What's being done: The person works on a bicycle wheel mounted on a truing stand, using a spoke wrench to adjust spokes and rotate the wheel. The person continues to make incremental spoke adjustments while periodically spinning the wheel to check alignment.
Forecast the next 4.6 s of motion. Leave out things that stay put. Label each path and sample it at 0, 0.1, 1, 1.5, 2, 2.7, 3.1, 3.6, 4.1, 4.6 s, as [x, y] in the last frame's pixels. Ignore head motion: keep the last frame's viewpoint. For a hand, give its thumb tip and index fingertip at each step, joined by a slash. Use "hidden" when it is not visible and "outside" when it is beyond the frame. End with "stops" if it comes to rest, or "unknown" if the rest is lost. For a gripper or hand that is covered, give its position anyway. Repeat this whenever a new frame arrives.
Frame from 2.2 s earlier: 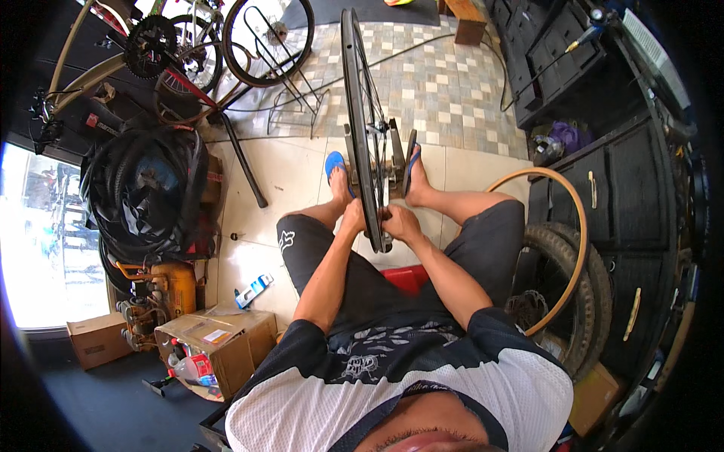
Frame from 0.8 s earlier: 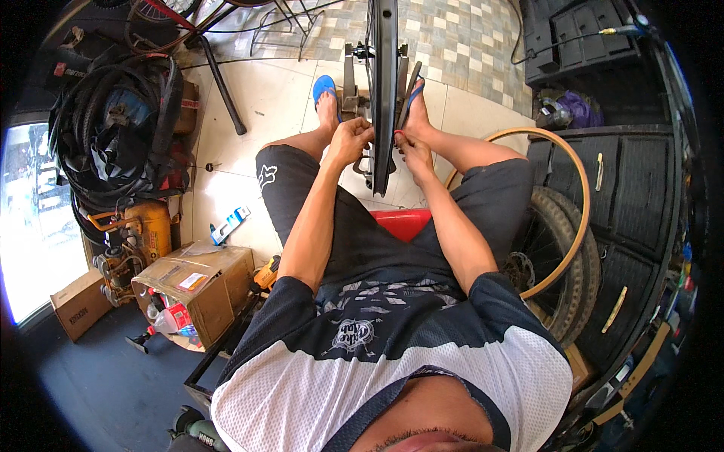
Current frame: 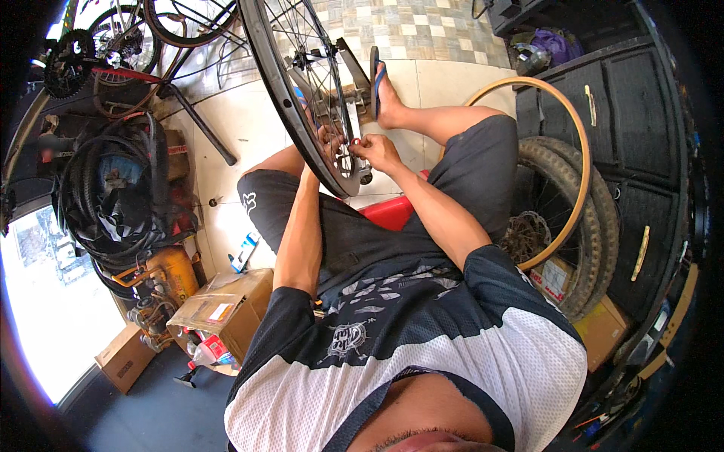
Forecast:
black bicycle wheel: [300, 85] [297, 84] [299, 87] [300, 86] [302, 84] [305, 83] [301, 85] [328, 88] [347, 88] [326, 95]
red spoke wrench: [354, 142] [352, 140] [352, 144] [350, 150] [350, 151] [354, 149] [344, 147] [360, 125] [373, 138] [360, 142]
left hand: [345, 138]/[338, 131] [342, 134]/[337, 130] [350, 143]/[334, 148] [350, 140]/[331, 144] [348, 145]/[335, 148] [348, 132]/[339, 130] [323, 125]/[325, 133] [342, 139]/[340, 138] [348, 137]/[343, 134] [348, 143]/[342, 137]
right hand: [351, 148]/[361, 150] [349, 148]/[359, 149] [352, 150]/[354, 148] [345, 156]/[353, 147] [347, 161]/[345, 155] [347, 158]/[355, 151] [342, 155]/[343, 155] [358, 133]/[363, 133] [358, 144]/[365, 144] [354, 148]/[363, 148]

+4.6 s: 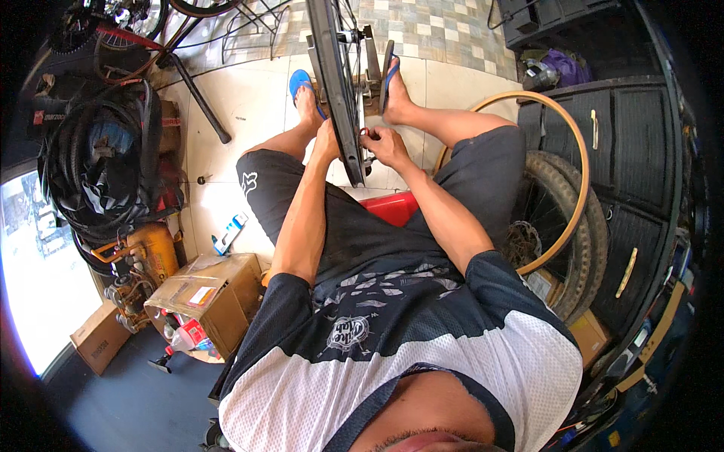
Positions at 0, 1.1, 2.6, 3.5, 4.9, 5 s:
black bicycle wheel: [338, 81] [322, 73] [328, 66] [358, 79] [348, 79] [349, 79]
red spoke wrench: [366, 133] [363, 135] [365, 134] [379, 131] stops
left hand: [354, 132]/[349, 126] [355, 134]/[352, 131] [341, 119]/[344, 120] [354, 129]/[350, 124] [336, 101]/[332, 102] [342, 111]/[340, 114]
right hand: [360, 138]/[368, 140] [358, 148]/[361, 139] [362, 138]/[362, 136] [372, 136]/[369, 134] [383, 121]/[378, 115] [381, 121]/[376, 116]

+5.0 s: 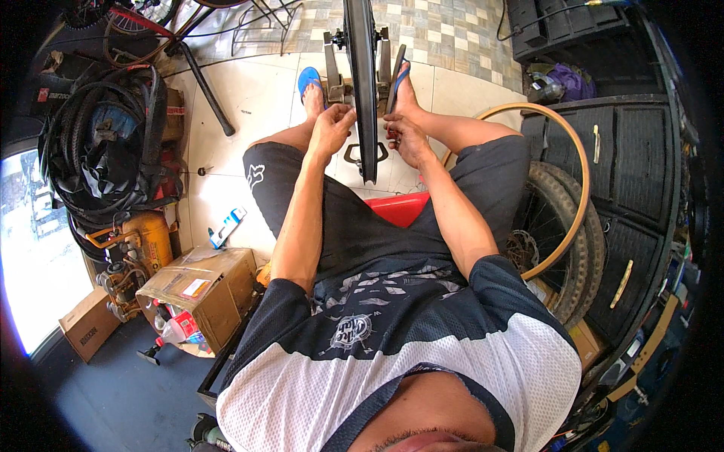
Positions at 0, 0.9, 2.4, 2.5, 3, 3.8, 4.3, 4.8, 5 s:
black bicycle wheel: [363, 79] [364, 79] [361, 81] [364, 79] [328, 61] [325, 67] [344, 76] [365, 80] [374, 80]
red spoke wrench: [391, 132] [389, 134] [388, 129] [391, 130] [381, 130] [370, 136] [372, 138] [382, 141] [389, 142]
left hand: [354, 110]/[351, 113] [351, 100]/[350, 110] [342, 79]/[352, 96] [336, 82]/[347, 93] [352, 98]/[356, 97] [361, 118]/[362, 120] [376, 133]/[357, 136] [363, 134]/[359, 133] [367, 134]/[361, 135]
right hand: [390, 124]/[385, 119] [384, 129]/[382, 126] [382, 134]/[379, 126] [383, 134]/[380, 126] [381, 130]/[380, 129] [363, 145]/[371, 147] [369, 146]/[377, 143] [367, 143]/[368, 143] [369, 145]/[371, 146]

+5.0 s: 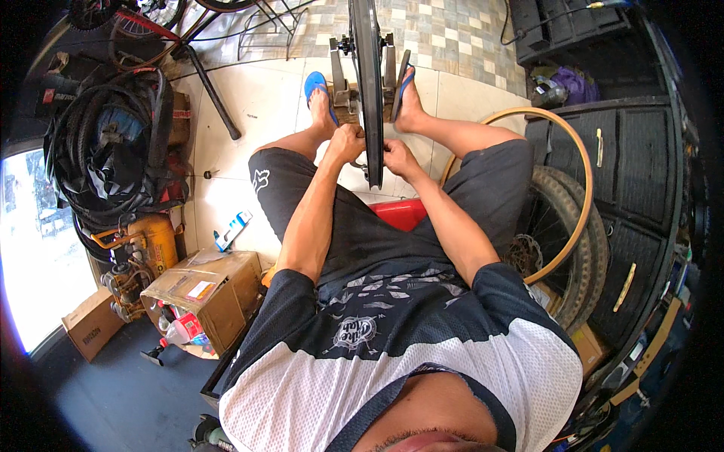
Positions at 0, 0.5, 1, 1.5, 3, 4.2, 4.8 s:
black bicycle wheel: [368, 84] [360, 85] [360, 85] [359, 86] [317, 75] [340, 76] [345, 75]
red spoke wrench: [386, 146] [384, 140] [383, 135] [381, 129] [363, 137] [369, 141] [369, 140]
left hand: [363, 138]/[358, 139] [354, 116]/[350, 123] [351, 104]/[351, 105] [356, 112]/[357, 107] [360, 119]/[350, 105] [362, 138]/[356, 137] [368, 142]/[360, 139]
right hand: [365, 150]/[367, 150] [364, 150]/[367, 147] [364, 145]/[361, 146] [372, 131]/[371, 134] [360, 144]/[366, 145] [364, 145]/[371, 142] [362, 144]/[375, 142]

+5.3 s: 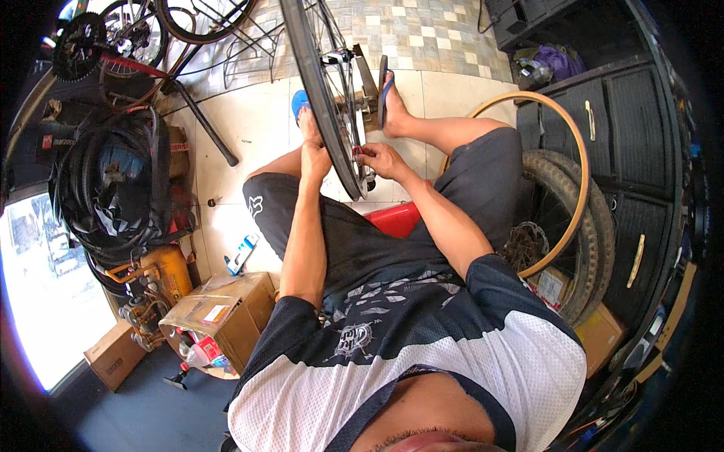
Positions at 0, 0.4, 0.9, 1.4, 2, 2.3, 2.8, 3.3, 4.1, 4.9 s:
black bicycle wheel: [324, 88] [314, 86] [309, 90] [316, 92] [320, 90] [328, 91] [358, 98] [348, 100] [342, 99] [342, 103]
red spoke wrench: [359, 151] [359, 150] [364, 148] [364, 152] [363, 149] [365, 150] [383, 137] [376, 136] [378, 139] [381, 140]
left hand: [339, 137]/[333, 130] [361, 144]/[357, 145] [356, 138]/[356, 136] [365, 151]/[358, 153] [368, 148]/[346, 152] [367, 144]/[348, 152] [360, 131]/[350, 125] [367, 133]/[359, 127] [349, 126]/[347, 125] [343, 120]/[335, 120]
right hand: [356, 157]/[359, 156] [357, 151]/[354, 156] [360, 155]/[367, 157] [356, 162]/[366, 159] [362, 158]/[363, 155] [364, 158]/[364, 154] [373, 141]/[375, 142] [377, 141]/[379, 141] [378, 143]/[383, 146] [379, 145]/[386, 147]

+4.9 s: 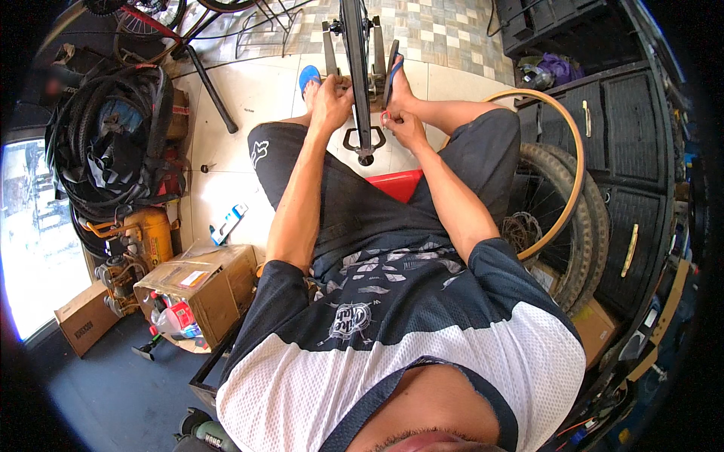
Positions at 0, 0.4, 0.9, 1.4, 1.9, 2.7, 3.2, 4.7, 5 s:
black bicycle wheel: [356, 68] [357, 69] [358, 66] [358, 66] [358, 66] [358, 66] [358, 66] outside outside
red spoke wrench: [386, 115] [385, 117] [387, 117] [385, 118] [385, 117] [385, 119] [386, 116] [424, 83] [413, 64]
metal truing stand: [355, 85] [355, 85] [355, 85] [355, 85] [355, 85] [355, 85] [355, 85] [372, 72] [369, 63]
left hand: [355, 85]/[346, 85] [335, 40]/[332, 41] [338, 88]/[336, 92] [343, 91]/[342, 96] [343, 91]/[342, 96] [343, 93]/[342, 97] [344, 88]/[342, 92] [371, 50]/[351, 35] [369, 55]/[354, 36]
right hand: [383, 120]/[390, 123] [384, 120]/[391, 123] [383, 120]/[390, 123] [383, 120]/[392, 126] [383, 120]/[391, 125] [383, 120]/[391, 125] [384, 117]/[392, 123] [425, 82]/[419, 77] [418, 51]/[408, 52]

